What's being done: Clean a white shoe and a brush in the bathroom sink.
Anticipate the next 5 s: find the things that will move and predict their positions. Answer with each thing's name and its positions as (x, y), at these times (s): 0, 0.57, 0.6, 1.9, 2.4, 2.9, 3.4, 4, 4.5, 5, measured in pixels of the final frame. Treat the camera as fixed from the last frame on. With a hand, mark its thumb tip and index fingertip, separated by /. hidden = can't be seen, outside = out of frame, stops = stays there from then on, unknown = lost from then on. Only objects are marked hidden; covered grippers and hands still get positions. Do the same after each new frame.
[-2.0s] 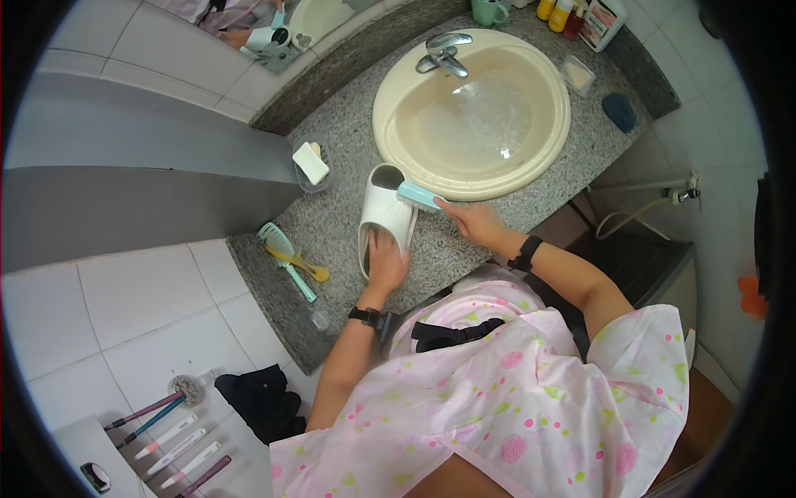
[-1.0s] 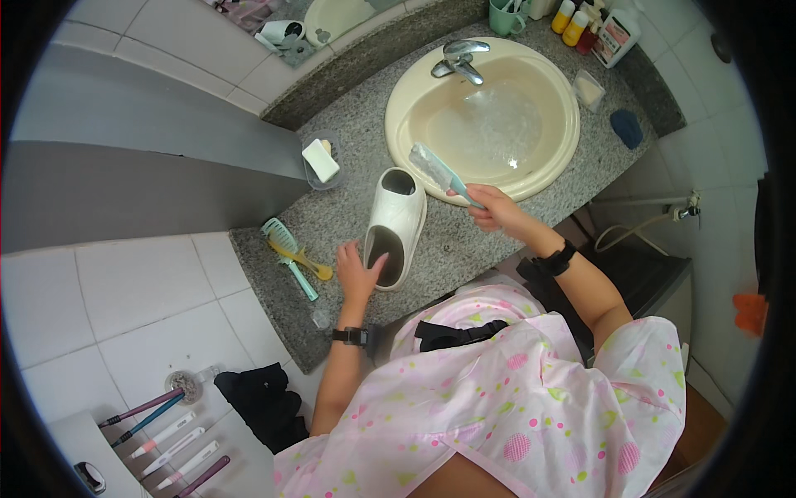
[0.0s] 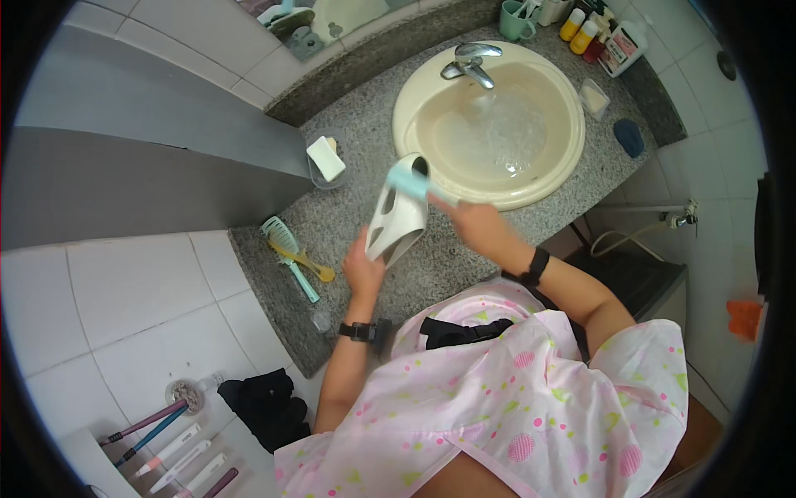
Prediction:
light blue scrub brush: (410, 183) (409, 213) (414, 197) (483, 136) (487, 151) (436, 173) (438, 172) (417, 195) (408, 210) (404, 224)
right hand: (463, 208)/(439, 183) (466, 218)/(438, 195) (465, 218)/(437, 197) (498, 153)/(494, 140) (502, 157)/(498, 148) (474, 205)/(460, 183) (478, 206)/(460, 179) (464, 225)/(442, 204) (456, 238)/(432, 216) (454, 252)/(428, 232)

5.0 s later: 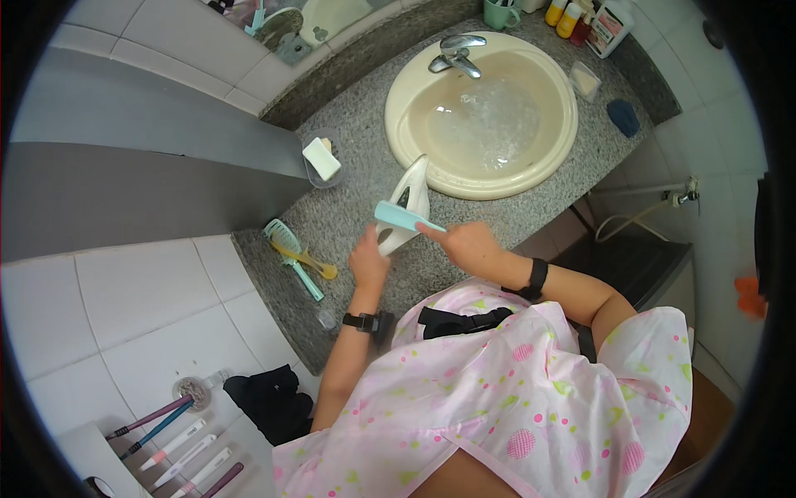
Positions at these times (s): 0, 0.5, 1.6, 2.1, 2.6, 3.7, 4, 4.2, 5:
light blue scrub brush: (399, 218) (431, 168) (439, 175) (436, 160) (428, 160) (398, 180) (405, 172) (398, 180) (406, 196)
right hand: (451, 242)/(424, 223) (463, 194)/(451, 177) (469, 203)/(459, 185) (461, 190)/(452, 171) (461, 190)/(449, 169) (443, 216)/(421, 192) (452, 202)/(431, 174) (451, 212)/(421, 194) (449, 213)/(432, 197)

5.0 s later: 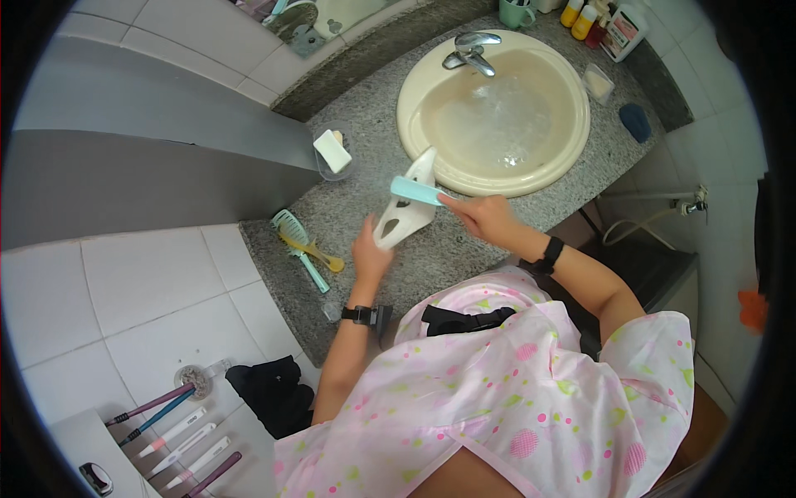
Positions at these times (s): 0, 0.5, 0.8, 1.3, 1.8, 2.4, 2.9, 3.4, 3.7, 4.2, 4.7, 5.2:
white slipper: (405, 204) (408, 196) (408, 194) (405, 196) (408, 191) stops
light blue scrub brush: (417, 192) (403, 219) (403, 226) (420, 195) (390, 227) (391, 226) (395, 219) (412, 169) (400, 183) (415, 151) (392, 182) (394, 224)
left hand: (385, 237)/(374, 213) (380, 241)/(377, 228) stops
right hand: (458, 210)/(443, 193) (456, 230)/(425, 217) (433, 247)/(406, 234) (451, 227)/(421, 195) (417, 235)/(397, 210) (423, 232)/(395, 209) (421, 237)/(400, 216) (430, 196)/(415, 171) (427, 211)/(406, 190) (427, 207)/(406, 183) (420, 198)/(398, 177) (423, 233)/(396, 219)

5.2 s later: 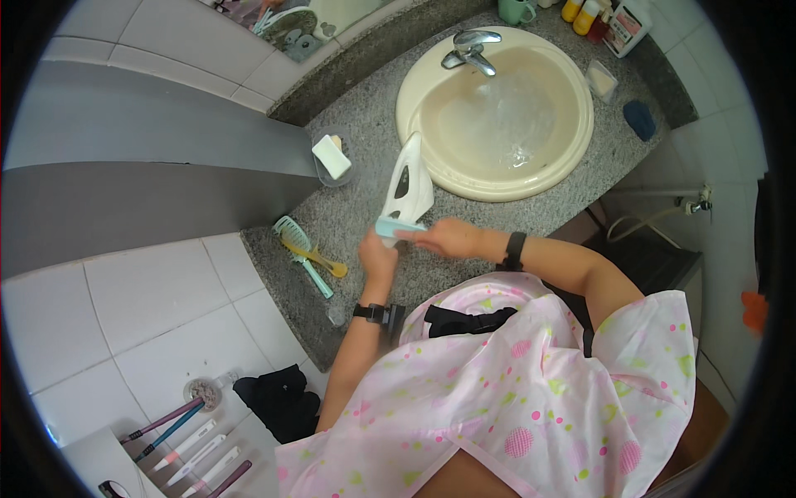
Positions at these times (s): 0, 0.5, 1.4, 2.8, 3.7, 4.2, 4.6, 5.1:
light blue scrub brush: (397, 229) (416, 140) (411, 159) (489, 184) (531, 143) (498, 144) (495, 132) (505, 166)
white rectangular soap bar: (331, 157) (331, 157) (331, 157) (331, 157) (333, 145) (346, 200) (444, 205) (479, 169)
left hand: (386, 237)/(381, 226) (387, 239)/(382, 228) (386, 236)/(381, 227) (366, 252)/(353, 226) (340, 165)/(311, 151) (346, 221)/(343, 202) (439, 215)/(432, 181) (466, 181)/(461, 159)
right hand: (426, 238)/(399, 225) (427, 174)/(415, 150) (427, 195)/(413, 169) (502, 210)/(487, 178) (540, 157)/(534, 136) (512, 148)/(510, 146) (516, 137)/(508, 135) (520, 174)/(516, 168)

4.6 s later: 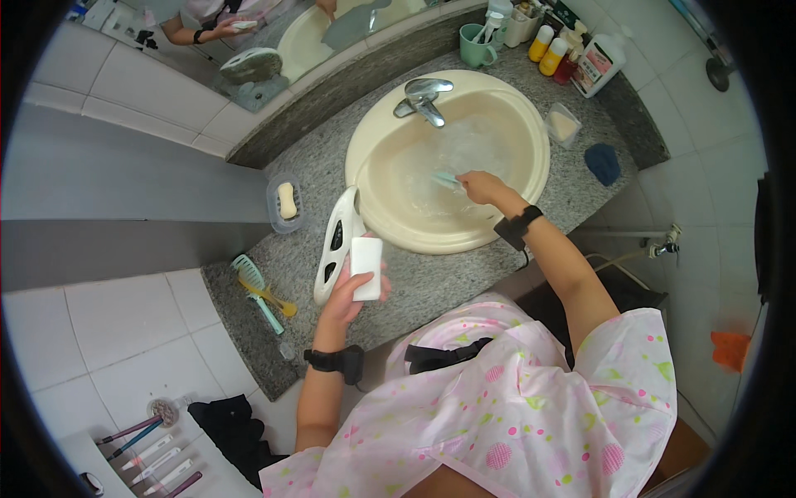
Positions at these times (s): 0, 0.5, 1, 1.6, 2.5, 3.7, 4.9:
light blue scrub brush: (448, 181) (455, 215) (444, 219) (435, 215) (445, 207) (453, 200) (444, 206)
white rectangular soap bar: (366, 268) (420, 223) (401, 236) (408, 237) stops
left hand: (370, 271)/(369, 236) (412, 231)/(409, 210) (421, 232)/(416, 222) stops
right hand: (468, 186)/(461, 183) (470, 224)/(466, 217) (457, 236)/(455, 221) (443, 232)/(445, 220) (464, 218)/(454, 205) (463, 211)/(458, 200) (462, 212)/(454, 206)

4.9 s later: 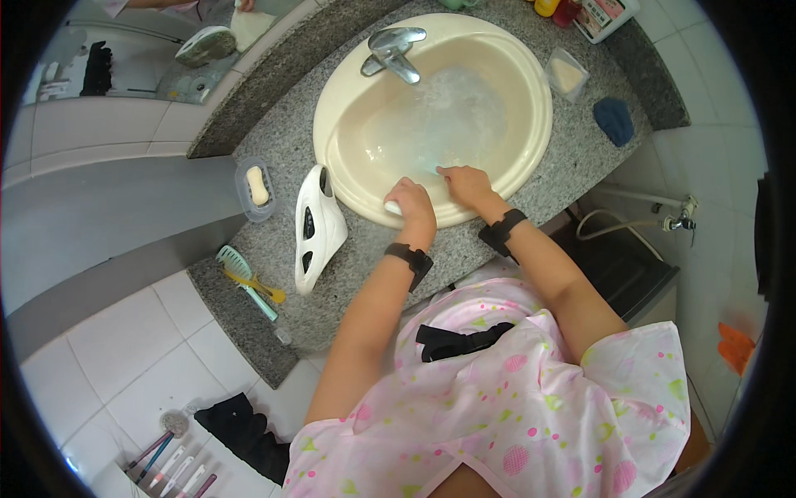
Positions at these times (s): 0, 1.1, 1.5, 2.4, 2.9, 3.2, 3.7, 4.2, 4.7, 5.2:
light blue scrub brush: (430, 168) (441, 165) (472, 139) (487, 78) (475, 72) (468, 66) (439, 81) (436, 112) (474, 133) (470, 159)
right hand: (452, 174)/(442, 167) (462, 174)/(452, 165) (489, 152)/(481, 144) (510, 95)/(500, 84) (502, 82)/(494, 76) (492, 77)/(490, 80) (468, 87)/(466, 89) (451, 123)/(445, 116) (493, 137)/(491, 137) (490, 168)/(489, 162)

